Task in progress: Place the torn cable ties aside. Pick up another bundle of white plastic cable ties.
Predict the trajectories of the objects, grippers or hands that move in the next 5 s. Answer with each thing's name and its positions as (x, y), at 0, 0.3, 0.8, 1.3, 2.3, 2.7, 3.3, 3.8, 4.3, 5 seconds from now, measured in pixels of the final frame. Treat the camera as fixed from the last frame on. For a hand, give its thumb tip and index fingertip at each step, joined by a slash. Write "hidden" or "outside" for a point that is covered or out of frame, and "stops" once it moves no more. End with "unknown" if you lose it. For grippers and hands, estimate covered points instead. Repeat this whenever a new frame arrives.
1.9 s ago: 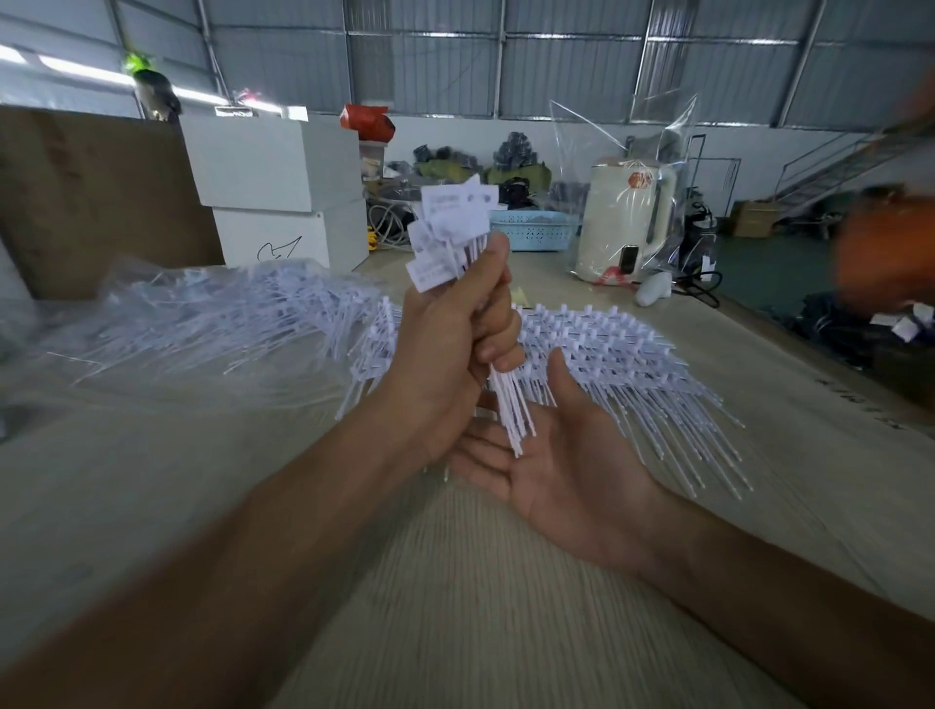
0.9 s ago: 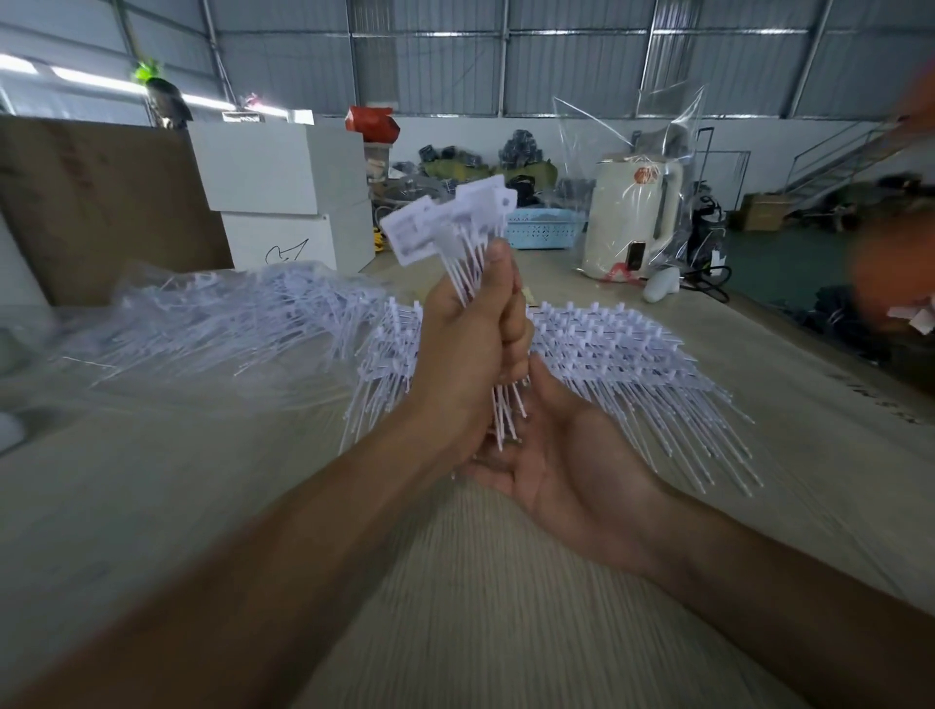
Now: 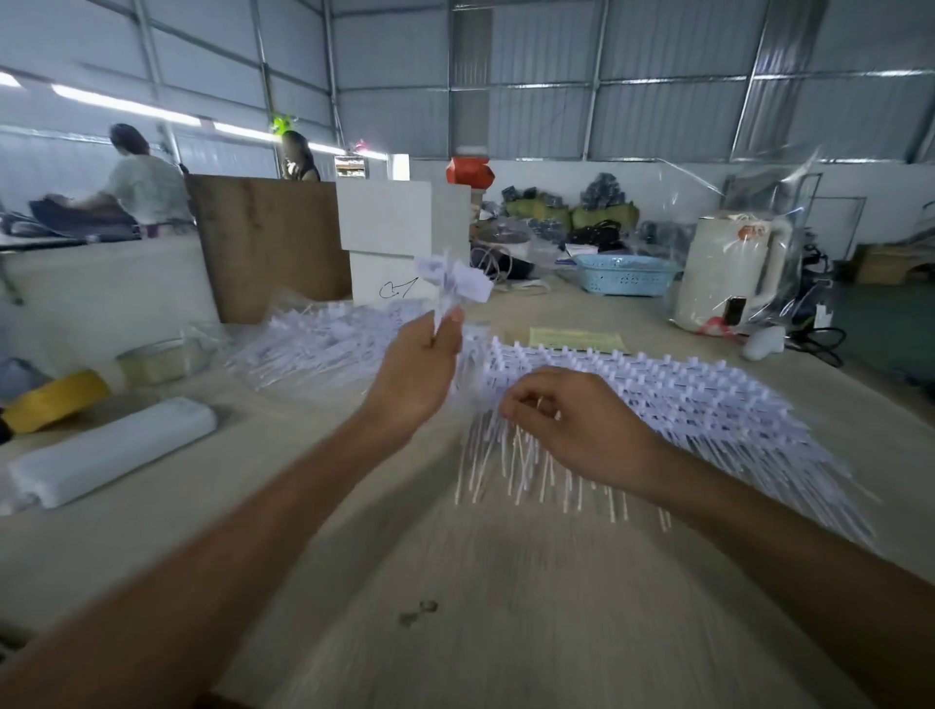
bunch of loose white cable ties: (443, 314) (348, 345) (377, 376) (436, 343) hidden hidden hidden hidden hidden hidden
clear plastic bag of cable ties: (343, 351) (350, 353) (341, 349) (338, 343) (402, 343) stops
strip of joined white cable ties: hidden hidden hidden hidden hidden (625, 361) (606, 347) (650, 250) (546, 309) (595, 499)
left hand: (455, 303)/(448, 354) (347, 350)/(344, 389) (370, 382)/(358, 400) (426, 362)/(418, 353) (517, 363)/(522, 355) (573, 349)/(576, 341) (581, 334)/(588, 332) (607, 241)/(609, 261) (604, 241)/(626, 230) (687, 407)/(701, 400)
right hand: (504, 405)/(502, 422) (429, 405)/(426, 375) (434, 288)/(448, 320) (458, 295)/(466, 310) (702, 416)/(698, 429) (700, 420)/(695, 425) (697, 417)/(695, 420) (696, 419)/(691, 423) (778, 384)/(757, 381) (744, 353)/(718, 360)

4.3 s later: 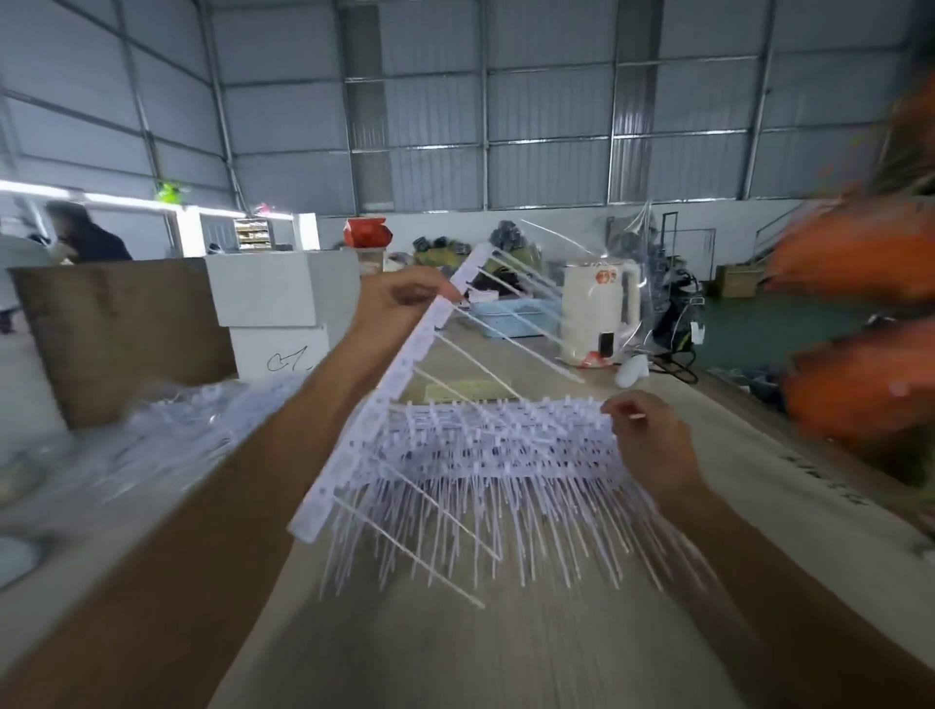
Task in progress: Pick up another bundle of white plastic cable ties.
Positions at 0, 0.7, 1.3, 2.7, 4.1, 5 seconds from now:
strip of joined white cable ties: (402, 377) (475, 557) (422, 478) (397, 508) (420, 506) (398, 511)
left hand: (448, 307)/(462, 298) (542, 452)/(553, 444) (515, 449)/(537, 460) (535, 490)/(528, 486) (533, 497)/(533, 489) (506, 490)/(533, 465)
right hand: (622, 415)/(606, 415) (586, 393)/(565, 403) (553, 460)/(562, 482) (601, 446)/(576, 454) (560, 475)/(565, 486) (573, 481)/(550, 434)

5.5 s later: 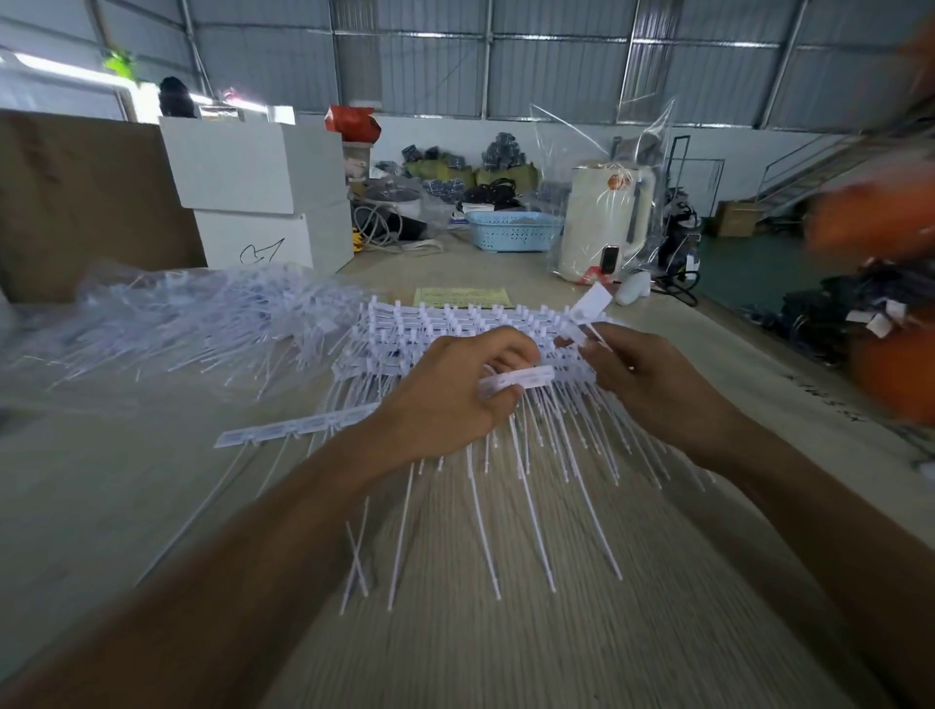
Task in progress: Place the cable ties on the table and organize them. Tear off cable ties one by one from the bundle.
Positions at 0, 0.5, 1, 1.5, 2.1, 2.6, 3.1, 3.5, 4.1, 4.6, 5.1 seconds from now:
strip of joined white cable ties: (392, 412) (409, 409) (396, 402) (406, 392) (405, 403) (402, 401) stops
small bunch of white cable ties: (608, 348) (604, 370) (600, 377) (603, 376) (647, 339) (685, 326) (618, 362) (609, 370) (637, 367) (622, 355) (605, 372)
left hand: (517, 386)/(538, 355) (536, 391)/(538, 355) (524, 390)/(516, 392) (525, 407)/(538, 392) (527, 385)/(540, 357) (523, 379)/(533, 354) (514, 384)/(524, 376) (514, 387)/(519, 380) (519, 386)/(530, 365) (519, 389)/(530, 378) (518, 390)/(520, 391)
right hand: (580, 341)/(573, 368) (544, 361)/(565, 394) (546, 377)/(572, 405) (564, 383)/(595, 407) (610, 319)/(615, 367) (635, 282)/(607, 302) (569, 318)/(545, 358) (572, 327)/(544, 364) (615, 302)/(565, 353) (581, 322)/(563, 368) (562, 347)/(549, 395)

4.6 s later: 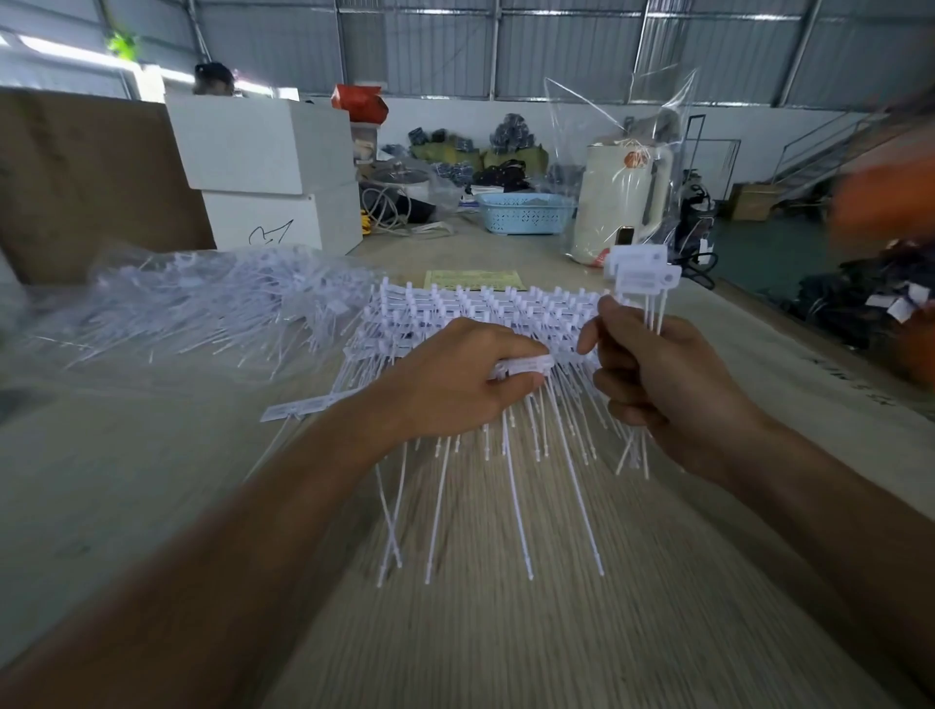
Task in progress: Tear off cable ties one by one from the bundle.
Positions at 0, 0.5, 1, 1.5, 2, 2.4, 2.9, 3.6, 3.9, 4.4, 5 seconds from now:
strip of joined white cable ties: (411, 386) (412, 386) (441, 367) (453, 347) (448, 350) (439, 344) (471, 355) (484, 349) (464, 337) stops
small bunch of white cable ties: (647, 333) (629, 352) (622, 345) (642, 331) (638, 321) (701, 303) (659, 326) (651, 323) (642, 332) (628, 336) (632, 338)
left hand: (537, 369)/(548, 359) (536, 371)/(537, 372) (566, 371)/(549, 339) (538, 343)/(533, 339) (549, 341)/(557, 335) (533, 344)/(556, 310) (547, 356)/(580, 307) (541, 346)/(553, 326) (535, 339)/(546, 310) (549, 344)/(551, 322) (554, 358)/(564, 327)
right hand: (604, 300)/(584, 347) (583, 326)/(569, 376) (565, 335)/(599, 374) (570, 330)/(581, 355) (597, 320)/(584, 304) (637, 300)/(625, 341) (603, 296)/(587, 348) (596, 292)/(601, 343) (578, 310)/(583, 370) (584, 313)/(601, 367) (600, 316)/(627, 368)

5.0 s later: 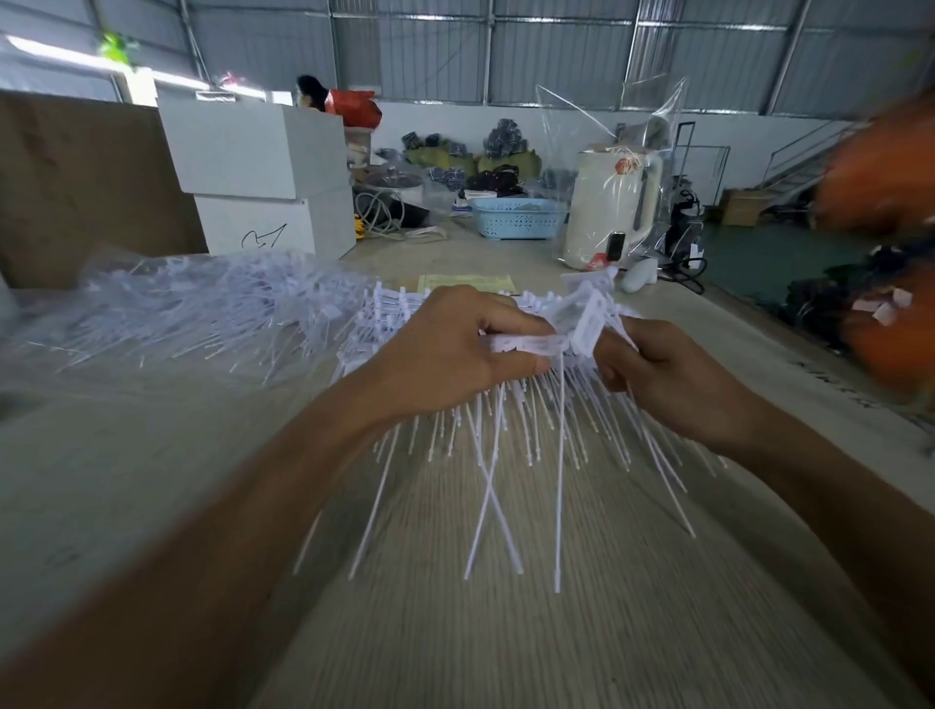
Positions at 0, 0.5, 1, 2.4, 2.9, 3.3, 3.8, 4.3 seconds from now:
strip of joined white cable ties: (460, 348) (435, 350) (466, 355) (490, 351) (481, 361) (488, 362) (498, 394) (455, 354)
small bunch of white cable ties: (622, 344) (691, 315) (630, 329) (630, 338) (641, 327) (648, 337) (630, 364) (635, 340)
left hand: (546, 363)/(556, 333) (522, 363)/(533, 328) (556, 348)/(557, 311) (513, 343)/(552, 314) (546, 349)/(534, 354) (551, 358)/(543, 368) (540, 400)/(562, 391) (529, 360)/(547, 324)
right hand: (590, 322)/(617, 373) (661, 282)/(630, 344) (574, 306)/(568, 351) (564, 326)/(567, 367) (580, 327)/(589, 363) (585, 339)/(607, 389) (586, 379)/(627, 409) (596, 322)/(602, 374)

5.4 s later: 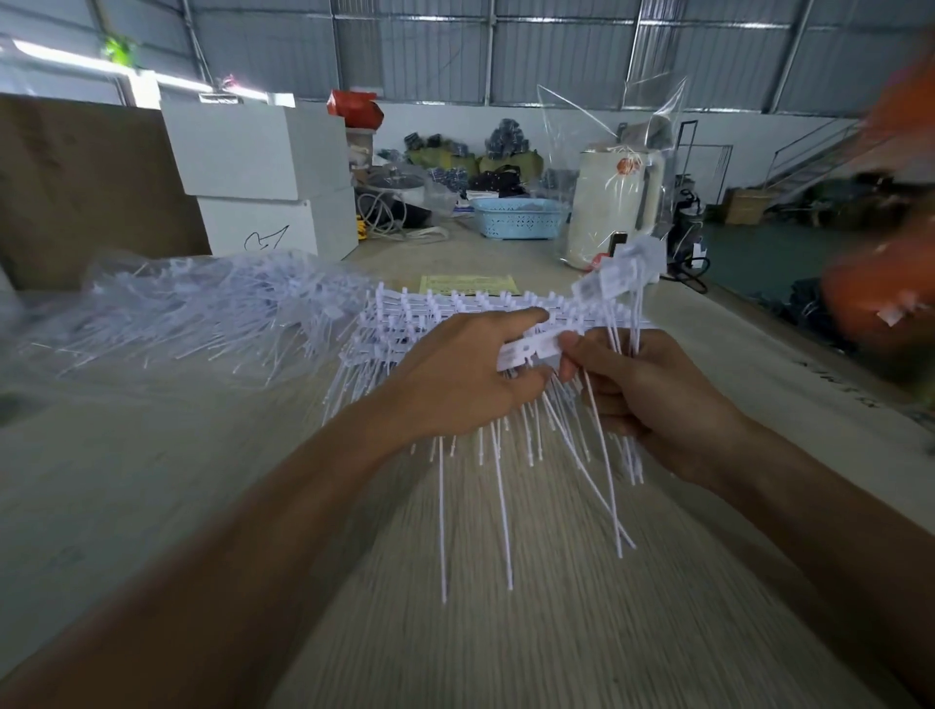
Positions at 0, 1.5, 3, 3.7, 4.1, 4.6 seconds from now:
strip of joined white cable ties: (504, 358) (482, 373) (519, 354) (505, 390) (485, 385) (495, 358)
small bunch of white cable ties: (625, 336) (613, 353) (625, 333) (612, 361) (599, 362) (605, 358)
left hand: (548, 367)/(547, 308) (533, 343)/(538, 383) (530, 327)/(534, 345) (540, 371)/(546, 393) (544, 366)/(535, 392) (529, 314)/(540, 331)
right hand: (563, 334)/(573, 377) (578, 351)/(597, 391) (564, 330)/(550, 367) (569, 359)/(578, 385) (565, 362)/(571, 387) (566, 347)/(600, 398)

